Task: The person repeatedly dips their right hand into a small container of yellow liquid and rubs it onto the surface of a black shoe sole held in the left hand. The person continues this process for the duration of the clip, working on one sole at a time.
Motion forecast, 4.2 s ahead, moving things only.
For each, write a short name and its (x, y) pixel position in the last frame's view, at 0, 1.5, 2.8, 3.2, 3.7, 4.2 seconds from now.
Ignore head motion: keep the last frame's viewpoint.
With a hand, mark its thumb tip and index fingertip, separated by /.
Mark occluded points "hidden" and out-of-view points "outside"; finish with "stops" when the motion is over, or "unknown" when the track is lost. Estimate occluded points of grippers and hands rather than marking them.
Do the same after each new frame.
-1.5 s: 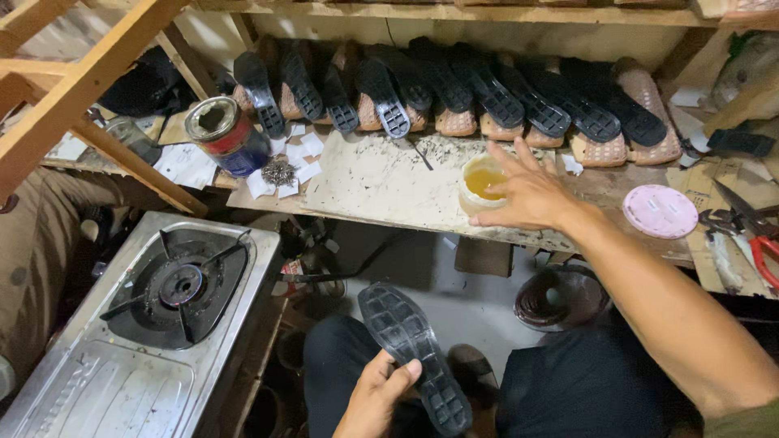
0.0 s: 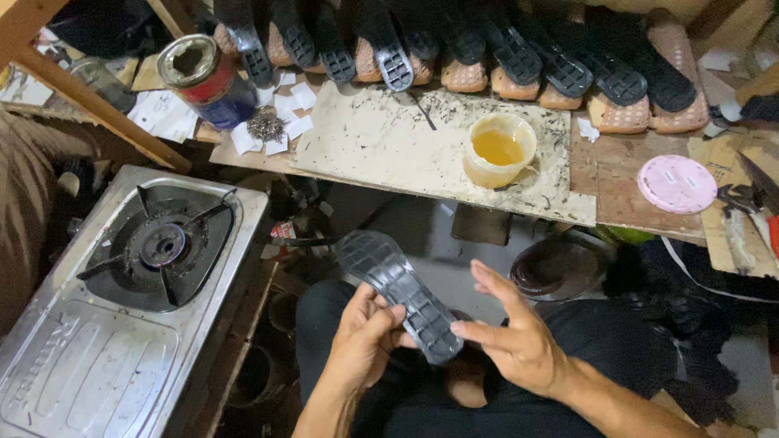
black shoe sole: (400, 296) (416, 344) (427, 333) (420, 330) (412, 331) (401, 308)
left hand: (400, 310)/(405, 277) (419, 366)/(415, 314) (426, 348)/(430, 304) (419, 361)/(421, 304) (407, 353)/(416, 307) (404, 342)/(404, 293)
right hand: (476, 332)/(451, 327) (502, 195)/(513, 147) (472, 335)/(452, 334) (461, 343)/(445, 316) (460, 352)/(434, 352) (459, 339)/(435, 347)

